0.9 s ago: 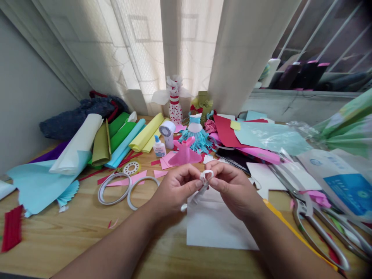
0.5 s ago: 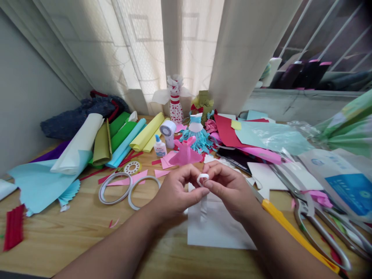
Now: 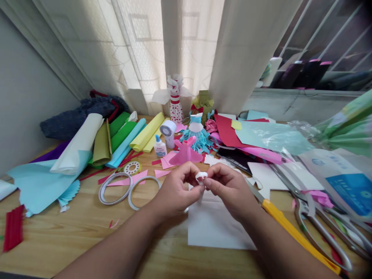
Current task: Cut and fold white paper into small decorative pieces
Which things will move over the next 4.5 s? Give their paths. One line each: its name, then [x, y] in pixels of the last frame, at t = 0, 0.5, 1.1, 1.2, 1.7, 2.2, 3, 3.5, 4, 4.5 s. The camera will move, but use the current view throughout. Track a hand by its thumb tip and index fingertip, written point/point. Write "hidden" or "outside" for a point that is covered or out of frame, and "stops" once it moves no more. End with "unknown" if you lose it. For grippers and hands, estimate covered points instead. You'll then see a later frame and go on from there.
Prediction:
looped white paper strip: [202, 181] [202, 184] [198, 187] [198, 187] [198, 185] [201, 184] [202, 184] [202, 183] [206, 184] [206, 188]
left hand: [206, 185]/[200, 182] [206, 188]/[197, 182] [206, 184]/[197, 182] [206, 185]/[196, 183] [204, 181]/[196, 181] [203, 178]/[195, 181] [201, 174]/[194, 175] [203, 175]/[195, 180] [204, 181]/[201, 174] [211, 190]/[208, 184]
right hand: [204, 180]/[209, 181] [205, 187]/[205, 180] [204, 181]/[205, 185] [202, 183]/[203, 184] [201, 180]/[203, 182] [202, 178]/[206, 181] [200, 177]/[206, 179] [201, 177]/[207, 172] [206, 178]/[212, 169] [207, 184]/[213, 182]

